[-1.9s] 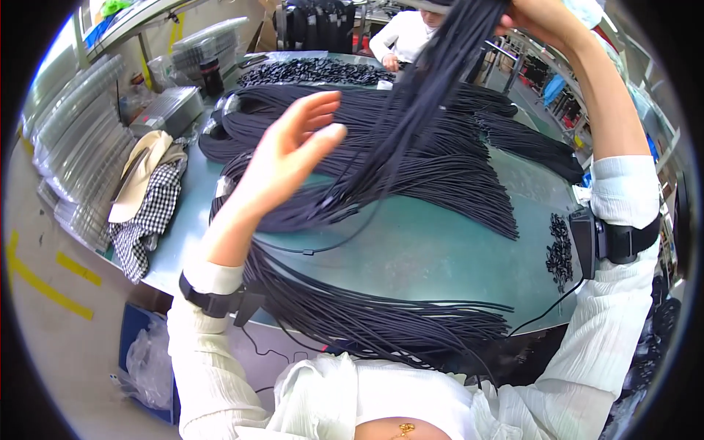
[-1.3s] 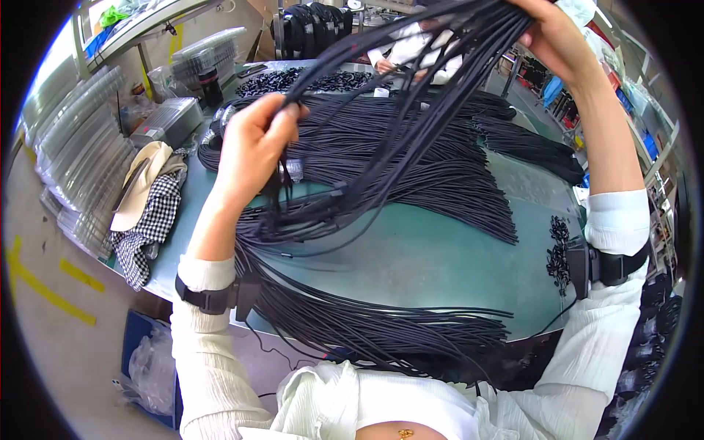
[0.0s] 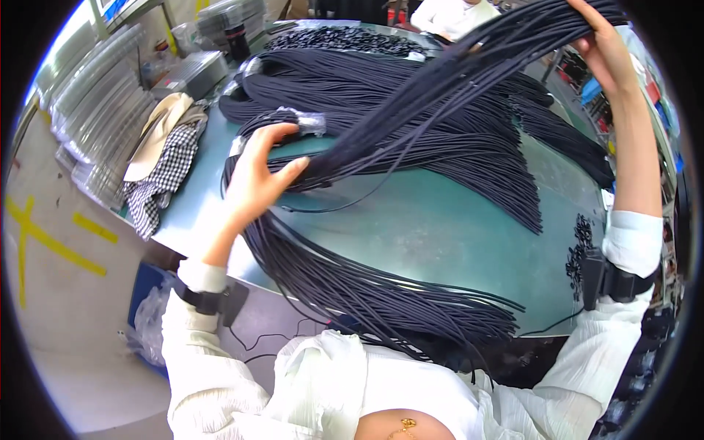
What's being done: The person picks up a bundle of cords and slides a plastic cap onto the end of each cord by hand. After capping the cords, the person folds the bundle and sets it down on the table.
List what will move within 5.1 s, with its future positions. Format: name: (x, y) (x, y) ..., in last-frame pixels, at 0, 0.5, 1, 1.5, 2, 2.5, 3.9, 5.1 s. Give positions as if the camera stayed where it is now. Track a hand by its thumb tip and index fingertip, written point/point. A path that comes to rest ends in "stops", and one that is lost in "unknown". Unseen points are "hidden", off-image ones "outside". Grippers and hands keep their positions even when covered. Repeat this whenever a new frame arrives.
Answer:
tied bundle of black cords: (352, 152) (334, 165) (360, 187) (381, 204) (373, 208) (367, 212) (351, 208) (320, 197)
left hand: (307, 169)/(301, 139) (315, 219)/(314, 181) (392, 210)/(424, 218) (435, 190)/(457, 185) (453, 213)/(472, 211) (443, 214)/(470, 218) (437, 214)/(452, 212) (367, 196)/(397, 198)

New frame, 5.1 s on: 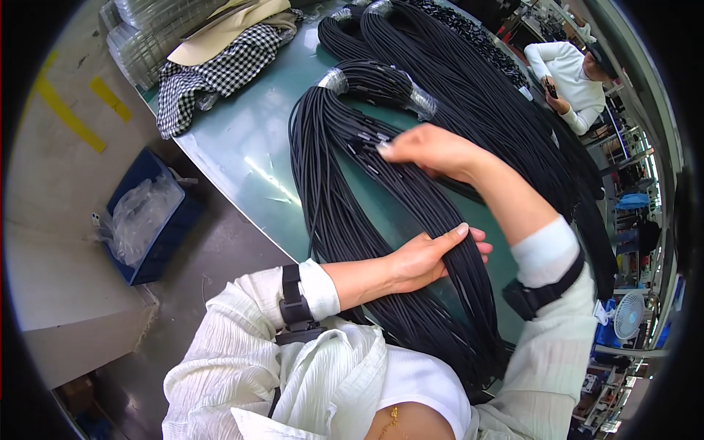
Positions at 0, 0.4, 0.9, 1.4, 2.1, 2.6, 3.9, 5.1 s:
tied bundle of black cords: (412, 192) (420, 195) (420, 203) (423, 201) (411, 177) (391, 185) (347, 201) (408, 195)
left hand: (463, 223)/(482, 237) (466, 224)/(483, 236) (466, 229)/(483, 235) (463, 224)/(478, 229) (426, 181)/(447, 191) (435, 188)/(451, 198) (457, 219)/(462, 210) (456, 225)/(469, 242)
right hand: (387, 167)/(395, 174) (385, 161)/(395, 167) (390, 185)/(394, 183) (376, 167)/(381, 171) (357, 148)/(383, 151) (340, 131)/(360, 123) (366, 150)/(370, 144) (362, 155)/(372, 162)

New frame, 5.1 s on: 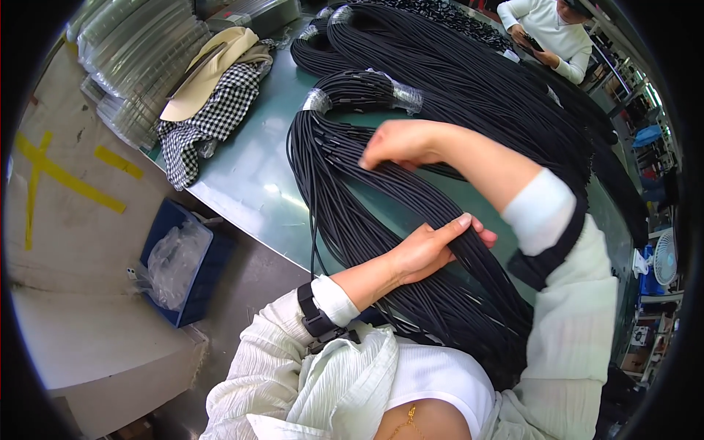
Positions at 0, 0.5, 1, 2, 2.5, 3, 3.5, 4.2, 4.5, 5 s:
tied bundle of black cords: (412, 192) (409, 195) (410, 195) (432, 154) (361, 240) (373, 245) (375, 249) (413, 208) (407, 219) (455, 237)
left hand: (465, 212)/(484, 225) (472, 217)/(488, 227) (471, 221)/(478, 230) (462, 224)/(463, 211) (290, 179)/(304, 171) (296, 210)/(313, 202) (294, 196)/(309, 193) (306, 193)/(305, 180) (352, 192)/(376, 164) (377, 195)/(396, 181)
right hand: (362, 165)/(373, 169) (360, 164)/(365, 167) (361, 160)/(367, 150) (572, 207)/(570, 187) (433, 198)/(436, 201) (334, 191)/(347, 179) (335, 194)/(356, 177) (475, 266)/(490, 238) (445, 257)/(458, 227) (517, 293)/(523, 271)

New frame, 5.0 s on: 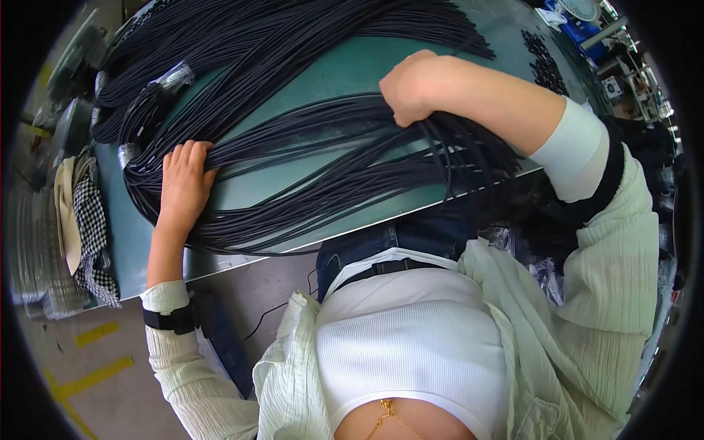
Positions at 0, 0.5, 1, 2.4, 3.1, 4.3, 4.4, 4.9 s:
tied bundle of black cords: (297, 132) (350, 128) (377, 149) (437, 114) (457, 91) (445, 75) (444, 64) (452, 70)
small black plastic cap: hidden hidden hidden hidden (548, 96) (504, 66) (486, 66) (486, 66)
left hand: (212, 170)/(210, 147) (226, 174)/(233, 142) (396, 108)/(396, 87) (448, 99)/(450, 80) (484, 74)/(475, 73) (473, 59)/(463, 63) (474, 47)/(465, 53) (483, 52)/(477, 55)
right hand: (418, 118)/(408, 95) (501, 125)/(502, 112) (431, 158)/(430, 126) (494, 144)/(503, 135) (546, 103)/(546, 95) (505, 70)/(501, 72) (509, 75)/(511, 75) (515, 62)/(513, 62)

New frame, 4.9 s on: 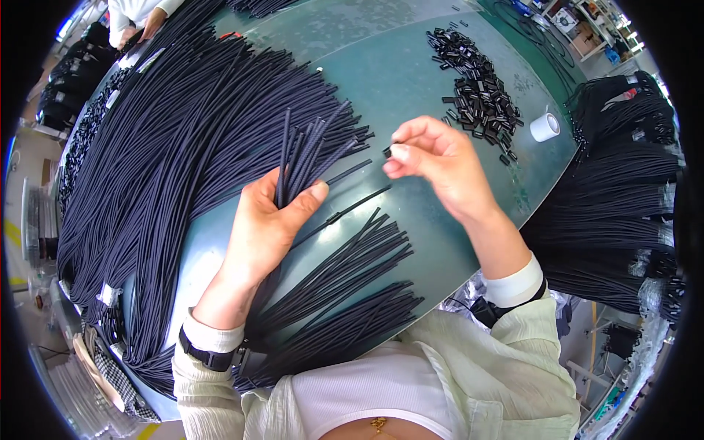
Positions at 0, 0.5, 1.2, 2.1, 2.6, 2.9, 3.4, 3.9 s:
tied bundle of black cords: (269, 280) (284, 275) (263, 266) (262, 281) (267, 284) (273, 289) (258, 282) (263, 267)
small black plastic cap: (388, 152) (352, 196) (333, 218) stops
small black plastic cap: hidden hidden hidden (370, 153) (371, 164) (361, 171) (316, 202) (315, 202)
left hand: (324, 187)/(321, 190) (333, 201)/(330, 195) (306, 171)/(304, 179) (307, 185)/(302, 193) (316, 189)/(311, 195) (318, 198)/(316, 203) (307, 202)/(306, 205) (303, 203)/(305, 204)
right hand: (398, 148)/(399, 142) (365, 191)/(364, 175) (447, 94)/(450, 89) (377, 160)/(373, 155) (379, 162)/(376, 157) (364, 175)/(361, 172) (347, 189)/(340, 186) (444, 7)/outside

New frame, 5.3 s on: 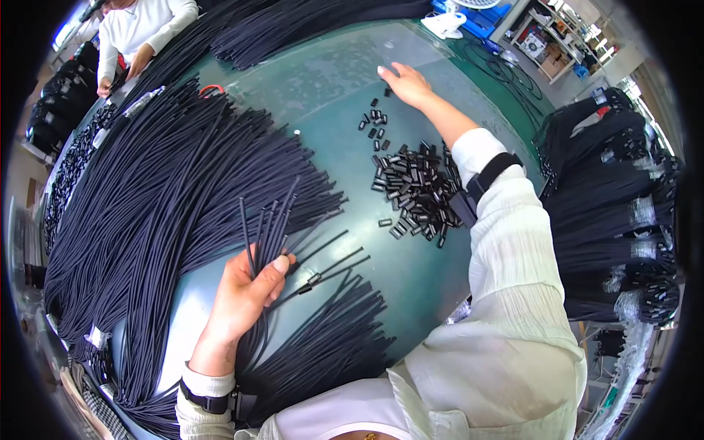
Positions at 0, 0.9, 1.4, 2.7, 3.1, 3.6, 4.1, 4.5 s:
tied bundle of black cords: (255, 335) (256, 342) (256, 342) (255, 353) (270, 365) (249, 355) (247, 348) (252, 360)
small black plastic cap: hidden hidden (372, 220) (354, 226) (321, 276) (291, 269) (291, 269) hidden
small black plastic cap: hidden (356, 136) (356, 136) (356, 136) (356, 136) (362, 124) (289, 230) (298, 258)
pile of black plastic caps: (420, 189) (421, 204) (437, 188) stops
left hand: (284, 255)/(291, 259) (285, 250)/(289, 259) (295, 251)/(292, 258) (294, 265)/(290, 267) (322, 286)/(323, 285) (273, 249)/(279, 254) (278, 253)/(284, 257) (291, 264)/(295, 264)
right hand: (382, 66)/(393, 60) (399, 197)/(389, 184) (373, 223)/(375, 214) (365, 228)/(363, 221) (331, 285)/(328, 280) (365, 124)/(370, 116) (303, 216)/(298, 211) (313, 242)/(309, 237)

